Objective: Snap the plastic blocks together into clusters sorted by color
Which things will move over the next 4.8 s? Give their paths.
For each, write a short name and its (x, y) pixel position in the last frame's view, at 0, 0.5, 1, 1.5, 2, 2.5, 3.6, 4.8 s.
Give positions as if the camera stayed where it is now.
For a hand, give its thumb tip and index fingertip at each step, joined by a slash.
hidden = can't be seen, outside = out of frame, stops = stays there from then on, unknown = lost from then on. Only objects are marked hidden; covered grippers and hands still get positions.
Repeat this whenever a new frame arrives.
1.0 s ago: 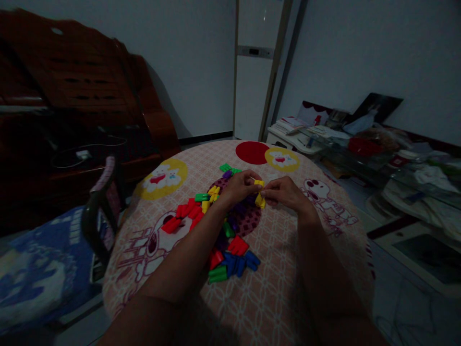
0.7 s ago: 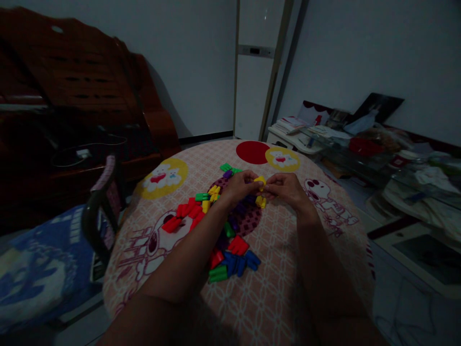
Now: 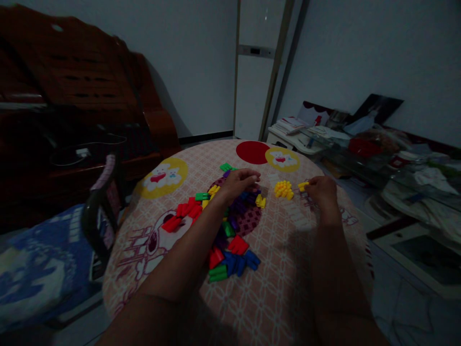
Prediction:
yellow plastic block: (303, 186) (293, 192) hidden hidden hidden hidden hidden hidden
yellow plastic block: (213, 190) (213, 190) (215, 190) (241, 178) (269, 187) (286, 195) hidden hidden
yellow plastic block: (261, 201) (261, 201) (261, 201) (261, 201) (261, 201) (261, 201) (261, 201) (305, 193)
left hand: (258, 178)/(259, 177) (233, 165)/(234, 163) (215, 195)/(216, 191) (243, 188)/(249, 172) (267, 191)/(272, 183) (256, 182)/(260, 177) (246, 195)/(247, 196) (261, 186)/(263, 176)
right hand: (308, 187)/(306, 185) (297, 191)/(293, 193) (300, 182)/(296, 181) (284, 180)/(283, 178) (271, 188)/(268, 184) (288, 197)/(288, 195) (286, 189)/(286, 188) (307, 189)/(307, 192)

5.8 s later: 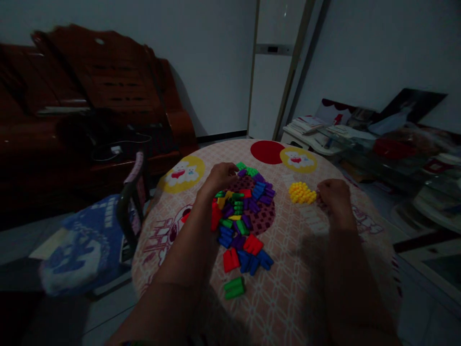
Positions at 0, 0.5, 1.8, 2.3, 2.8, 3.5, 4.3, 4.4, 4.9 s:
yellow plastic block: (220, 194) hidden (316, 184) (308, 191) hidden hidden hidden hidden hidden
yellow plastic block: (235, 218) (235, 218) (235, 218) (235, 218) (235, 218) (234, 211) (304, 211) (312, 211) (305, 201)
yellow plastic block: (221, 203) (221, 203) (221, 203) (221, 203) (221, 203) (225, 195) (230, 185) stops
left hand: (236, 179)/(239, 174) (228, 193)/(233, 191) (263, 178)/(263, 173) (241, 168)/(240, 162) (237, 163)/(238, 164) (225, 195)/(233, 194) (228, 188)/(231, 182) stops

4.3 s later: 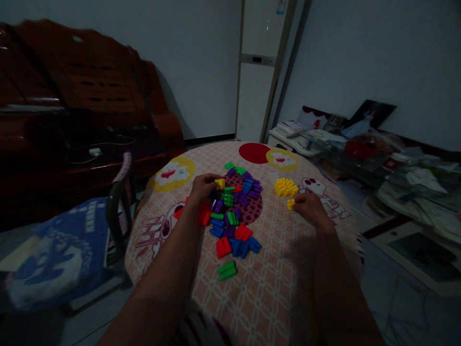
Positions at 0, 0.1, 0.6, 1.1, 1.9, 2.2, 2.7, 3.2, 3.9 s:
yellow plastic block: (220, 183) (221, 182) (222, 181) (227, 178) (262, 191) (265, 191) (301, 197) (296, 197) (295, 195)
left hand: (218, 186)/(222, 180) (219, 185)/(222, 179) (219, 184)/(222, 177) (226, 181)/(227, 174) (262, 197)/(257, 191) (263, 197)/(259, 192) (257, 191)/(256, 186) stops

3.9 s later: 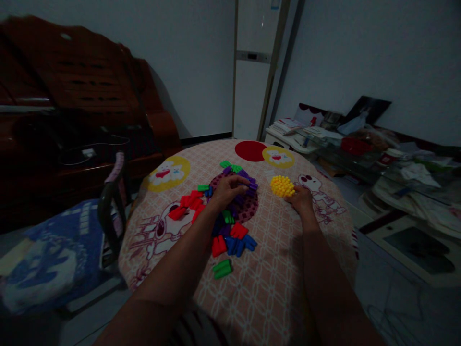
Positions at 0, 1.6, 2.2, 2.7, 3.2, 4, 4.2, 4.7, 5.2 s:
red plastic block: hidden (226, 184) (258, 188) (261, 197) (255, 216) stops
green plastic block: hidden (218, 185) (252, 197) (251, 195) (276, 183) (304, 184) stops
green plastic block: (222, 199) (222, 199) (222, 199) (222, 199) (222, 199) (222, 199) (222, 199) (233, 188) (247, 201)
left hand: (249, 188)/(248, 184) (219, 187)/(220, 183) (252, 197)/(253, 191) (251, 198)/(253, 192) (247, 194)/(250, 187) (216, 185)/(221, 182) (223, 191)/(223, 188) (237, 195)/(240, 187) (249, 189)/(243, 191)

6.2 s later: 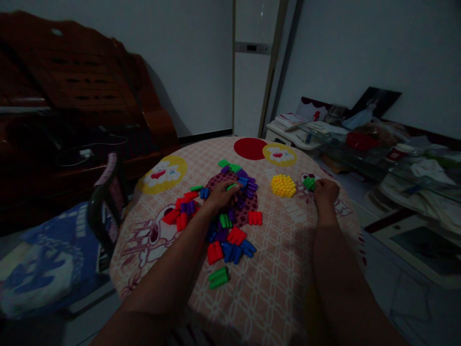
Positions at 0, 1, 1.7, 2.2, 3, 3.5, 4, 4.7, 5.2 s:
green plastic block: (233, 187) (242, 189) (313, 168) (317, 183) stops
green plastic block: (223, 163) (223, 163) (223, 163) (223, 163) (223, 163) (228, 163) (236, 173) (246, 182) (270, 170)
left hand: (240, 187)/(243, 188) (241, 180)/(249, 182) (245, 189)/(250, 185) (247, 190)/(250, 187) (245, 191)/(248, 188) (231, 164)/(232, 158) (236, 177)/(234, 174) (246, 185)/(244, 191) (250, 187)/(248, 183)
right hand: (317, 183)/(314, 183) (245, 193)/(241, 183) (315, 170)/(314, 166) (320, 183)/(318, 180) (320, 181)/(316, 177) (325, 182)/(326, 177) (327, 179)/(326, 174) (245, 190)/(245, 187) (268, 174)/(274, 173)

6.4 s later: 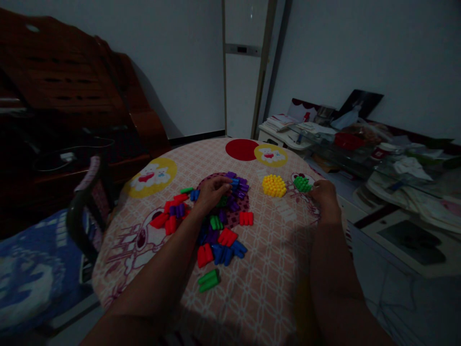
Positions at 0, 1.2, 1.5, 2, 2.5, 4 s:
green plastic block: hidden (224, 201) (224, 201) (241, 190) hidden (308, 184)
left hand: (231, 185)/(231, 183) (219, 197)/(224, 192) (216, 194)/(216, 192) (236, 187)/(234, 185) (237, 185)/(236, 184) (226, 196)/(226, 191)
right hand: (309, 191)/(311, 186) (294, 175)/(295, 172) (275, 176)/(274, 173) (237, 187)/(236, 184) unknown

